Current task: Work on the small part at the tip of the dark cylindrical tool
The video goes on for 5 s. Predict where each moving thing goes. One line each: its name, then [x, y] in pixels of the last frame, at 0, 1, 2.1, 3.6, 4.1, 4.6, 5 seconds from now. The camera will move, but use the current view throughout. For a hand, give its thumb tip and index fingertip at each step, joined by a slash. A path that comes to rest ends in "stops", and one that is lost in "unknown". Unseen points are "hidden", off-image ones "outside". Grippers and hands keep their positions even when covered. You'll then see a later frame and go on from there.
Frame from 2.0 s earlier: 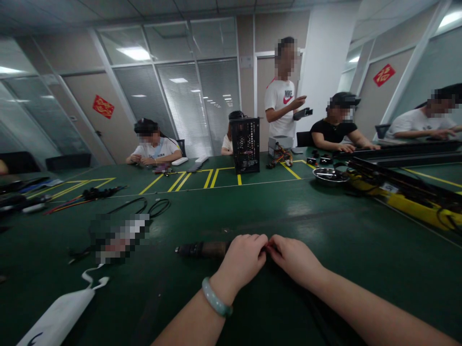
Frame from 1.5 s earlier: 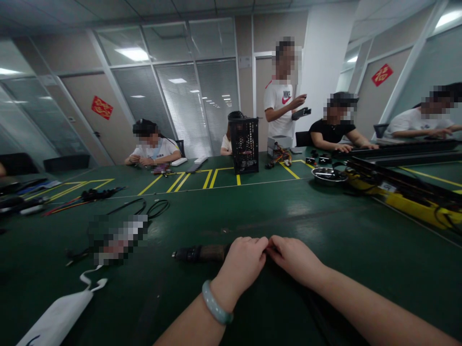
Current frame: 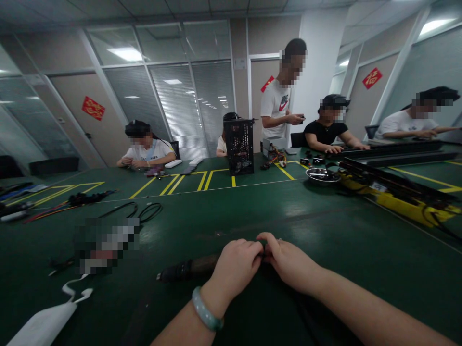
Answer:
right hand: [270, 258]/[258, 242] [265, 251]/[265, 257] [264, 254]/[262, 254] [265, 253]/[266, 256] stops

